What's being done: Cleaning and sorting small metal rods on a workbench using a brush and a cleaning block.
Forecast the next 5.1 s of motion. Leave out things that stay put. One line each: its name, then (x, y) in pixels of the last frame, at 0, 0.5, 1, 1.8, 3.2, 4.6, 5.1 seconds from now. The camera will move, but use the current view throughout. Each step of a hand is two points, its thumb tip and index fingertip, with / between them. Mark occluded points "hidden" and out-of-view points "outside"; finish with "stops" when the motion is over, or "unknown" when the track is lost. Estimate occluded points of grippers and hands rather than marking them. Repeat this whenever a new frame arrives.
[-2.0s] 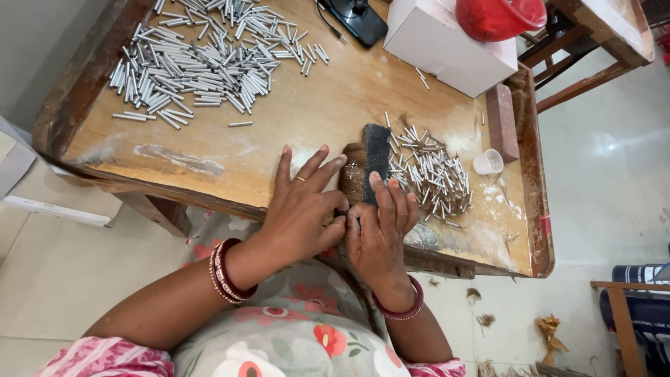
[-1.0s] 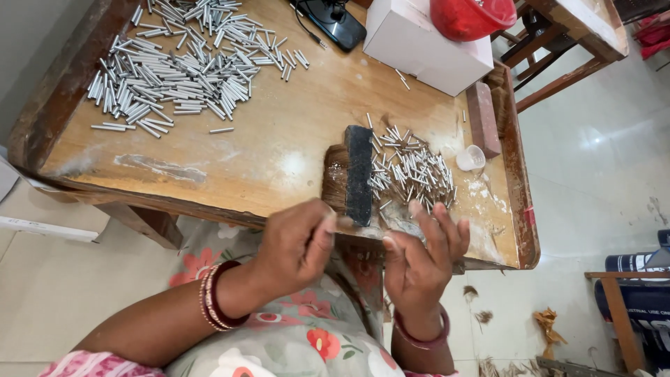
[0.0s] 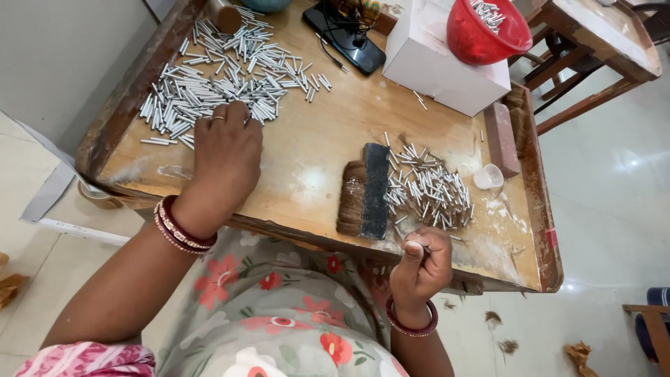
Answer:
small silver metal tube: (320, 185) (397, 233) (399, 245) (398, 253) hidden hidden hidden
tuft of brown bristles: (424, 246) (423, 250) (410, 259) hidden hidden hidden hidden
left hand: (256, 146)/(253, 136) (388, 226)/(391, 228) (382, 235)/(386, 236) (386, 249)/(387, 251) (321, 197)/(305, 160) (382, 252)/(370, 254) (376, 250)/(367, 255)
right hand: (414, 244)/(416, 241) (415, 251)/(412, 246) (409, 255)/(418, 255) (401, 254)/(408, 255) (354, 232)/(358, 229) (394, 254)/(393, 252) (375, 259)/(381, 247)

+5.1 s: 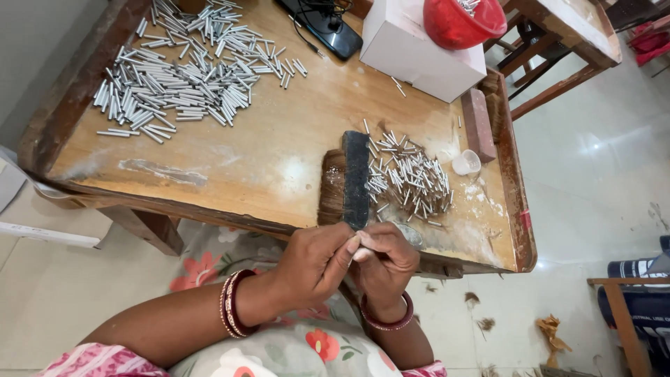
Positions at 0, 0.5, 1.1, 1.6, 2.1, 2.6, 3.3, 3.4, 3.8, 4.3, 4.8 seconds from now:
small silver metal tube: hidden hidden hidden (380, 234) (381, 238) (386, 248) hidden hidden hidden hidden hidden
tuft of brown bristles: (359, 239) (409, 248) (398, 244) (402, 246) (393, 250) hidden hidden hidden hidden hidden hidden
left hand: (357, 243)/(348, 249) (238, 132)/(238, 127) (337, 208)/(342, 202) (368, 222)/(372, 227) (369, 232)/(372, 231) (373, 239)/(373, 243) (351, 220)/(341, 171) (341, 232)/(340, 170) (347, 215)/(335, 162) (324, 228)/(325, 202) (333, 230)/(329, 214)
right hand: (357, 252)/(362, 239) (399, 245)/(400, 240) (387, 244)/(385, 241) (398, 246)/(396, 239) (377, 249)/(398, 241) (383, 254)/(399, 246) (401, 212)/(412, 201) (380, 221)/(394, 204) (358, 232)/(365, 223) (338, 220)/(341, 216) (377, 232)/(380, 227)

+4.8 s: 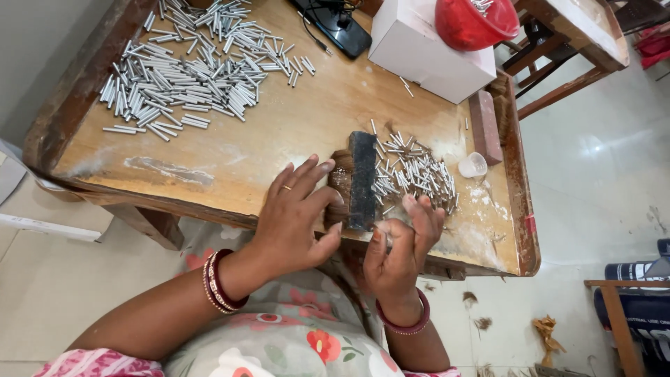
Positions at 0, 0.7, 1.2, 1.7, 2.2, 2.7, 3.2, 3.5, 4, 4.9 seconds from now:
tuft of brown bristles: (375, 227) (375, 239) (410, 241) (408, 245) (413, 252) (401, 251) hidden hidden hidden hidden
left hand: (335, 225)/(331, 209) (372, 243)/(362, 248) (214, 102)/(214, 103) (374, 220)/(376, 216) (379, 228)/(381, 227) (376, 236)/(378, 233) (378, 244)/(381, 243) (378, 245)/(382, 245) (344, 221)/(352, 157) (329, 224)/(331, 199)
right hand: (381, 229)/(384, 223) (373, 244)/(377, 240) (401, 240)/(401, 234) (400, 246)/(398, 240) (407, 254)/(409, 245) (388, 256)/(413, 246) (394, 249)/(404, 249) (392, 246)/(400, 246) (372, 223)/(383, 209) (341, 216)/(345, 211)

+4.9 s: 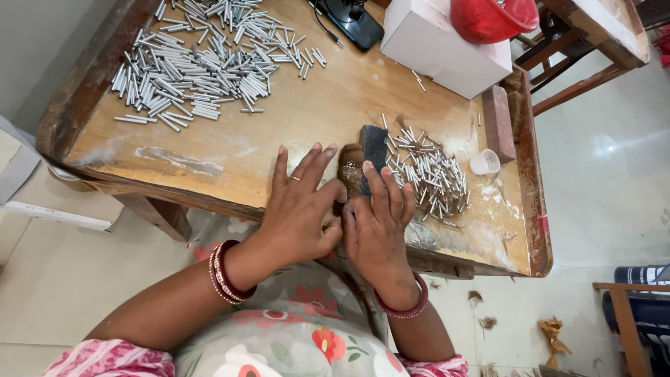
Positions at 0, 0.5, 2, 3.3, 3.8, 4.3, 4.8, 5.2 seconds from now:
small silver metal tube: (252, 110) (252, 110) (252, 110) (400, 238) (401, 243) (401, 245) (400, 251) (396, 250)
tuft of brown bristles: hidden (372, 210) (399, 244) (417, 253) (406, 252) hidden hidden hidden
left hand: (335, 220)/(337, 195) (337, 216)/(335, 207) (365, 219)/(354, 216) (384, 223)/(385, 226) (382, 236)/(382, 235) (383, 239)/(384, 241) (382, 245)/(381, 250) (378, 246)/(385, 247)
right hand: (347, 212)/(350, 208) (377, 214)/(381, 210) (387, 239)/(388, 235) (410, 248)/(414, 242) (395, 254)/(415, 246) (395, 244)/(404, 241) (396, 246)/(402, 248) (391, 245)/(397, 251)

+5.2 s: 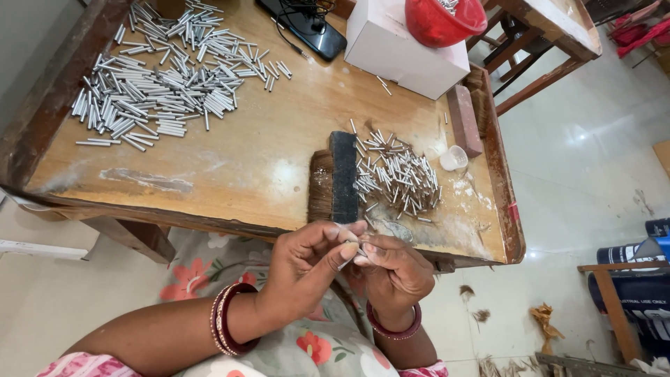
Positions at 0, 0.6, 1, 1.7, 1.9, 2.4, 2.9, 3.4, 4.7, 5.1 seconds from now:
small silver metal tube: (206, 121) (206, 121) (206, 121) (206, 121) (206, 121) (206, 121) (206, 121) hidden (364, 243) (369, 252)
tuft of brown bristles: hidden hidden hidden hidden (348, 215) (355, 236) (373, 241) (380, 240) (377, 254) hidden
left hand: (348, 249)/(355, 249) (334, 229)/(327, 163) (288, 185)/(261, 142) (310, 223)/(307, 212) (306, 228)/(307, 213) (347, 235)/(337, 239) (326, 218)/(321, 212) (210, 128)/(220, 114) (351, 238)/(357, 239) (353, 245)/(358, 248)
right hand: (363, 247)/(369, 252) (345, 230)/(353, 218) (324, 232)/(331, 226) (328, 215)/(331, 210) (355, 219)/(358, 214) (355, 243)/(364, 228) (361, 241)/(362, 234) (370, 237)/(371, 232) (364, 261)/(385, 247) (365, 257)/(382, 247)

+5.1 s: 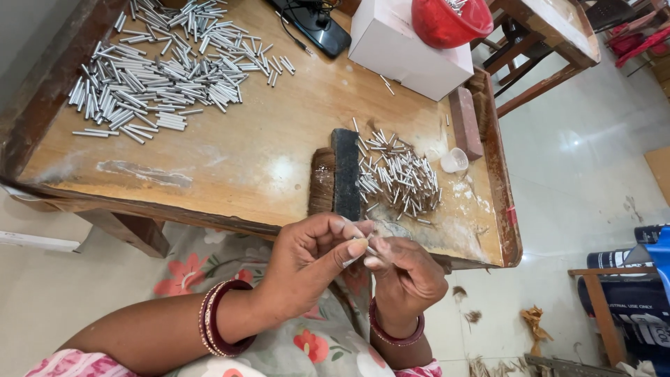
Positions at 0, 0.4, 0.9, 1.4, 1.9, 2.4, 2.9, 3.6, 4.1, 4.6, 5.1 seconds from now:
small silver metal tube: (371, 250) (371, 250) (364, 258) (364, 222) hidden hidden hidden hidden hidden hidden hidden
small silver metal tube: (192, 112) (192, 112) (192, 112) (192, 112) (192, 112) (192, 112) (192, 112) (192, 112) (192, 112) (192, 112) (252, 92)
tuft of brown bristles: hidden hidden hidden hidden hidden hidden hidden (349, 243) (352, 242) (387, 247) (391, 246)
left hand: (354, 242)/(358, 246) (355, 244)/(361, 246) (352, 250)/(357, 249) (343, 223)/(343, 208) (348, 233)/(334, 162) (288, 193)/(273, 157) (315, 228)/(312, 220) (346, 243)/(339, 245) (347, 243)/(334, 252) (260, 158)/(270, 145) (256, 129)/(265, 122)
right hand: (365, 255)/(382, 245) (368, 251)/(380, 249) (364, 254)/(374, 257) (372, 228)/(379, 225) (346, 223)/(355, 214) (321, 222)/(324, 219) (327, 221)/(330, 218) (352, 241)/(352, 237) (345, 259)/(354, 233) (376, 248)/(377, 241) (381, 245)/(383, 237)

